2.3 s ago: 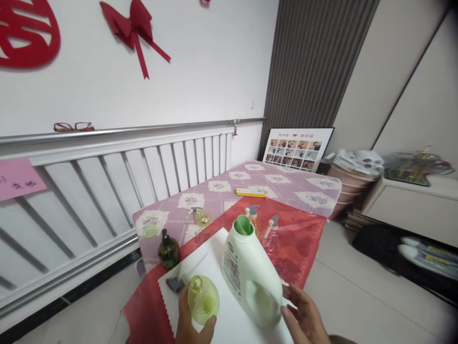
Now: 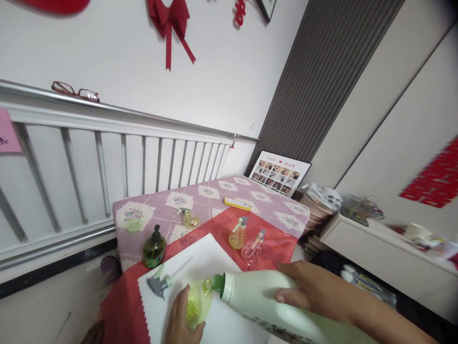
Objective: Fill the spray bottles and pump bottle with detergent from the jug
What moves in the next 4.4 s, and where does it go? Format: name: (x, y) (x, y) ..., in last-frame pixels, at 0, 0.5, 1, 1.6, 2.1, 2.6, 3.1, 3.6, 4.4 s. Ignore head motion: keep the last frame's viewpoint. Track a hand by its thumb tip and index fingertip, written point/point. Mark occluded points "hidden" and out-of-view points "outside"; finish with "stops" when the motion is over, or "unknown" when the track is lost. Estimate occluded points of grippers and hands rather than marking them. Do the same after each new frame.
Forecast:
right hand: (276, 290)/(284, 293) (276, 287)/(280, 287) (277, 289)/(281, 286) stops

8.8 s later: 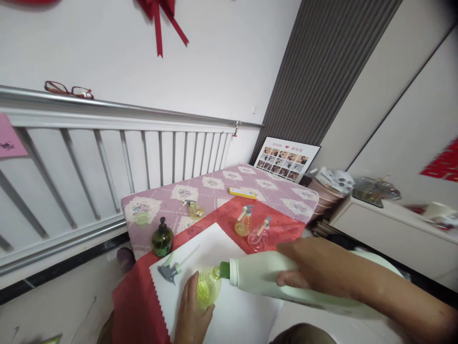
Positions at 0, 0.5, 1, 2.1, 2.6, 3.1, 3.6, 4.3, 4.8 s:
pale green detergent jug: (283, 283) (284, 286) hidden (236, 240) stops
yellow-green ribbed spray bottle: (208, 288) (208, 288) (205, 288) hidden hidden (203, 295) (206, 300) stops
grey trigger spray head with tube: (170, 271) (170, 271) (170, 271) (170, 271) (168, 269) (267, 241) (237, 254) (214, 271) (214, 271)

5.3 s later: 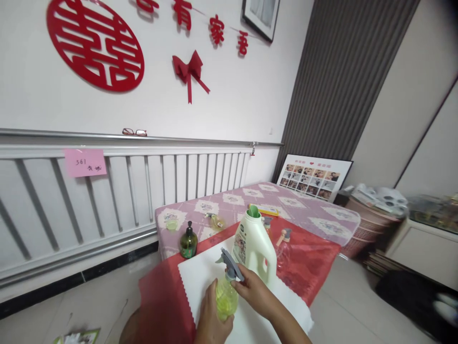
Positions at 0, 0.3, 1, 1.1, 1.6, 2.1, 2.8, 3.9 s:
right hand: (231, 282)/(225, 273) (232, 283)/(228, 277) (234, 281)/(230, 278) (235, 282)/(230, 277) (234, 280)/(230, 277) (234, 282)/(233, 279) (233, 280)/(229, 275) (231, 282)/(227, 277)

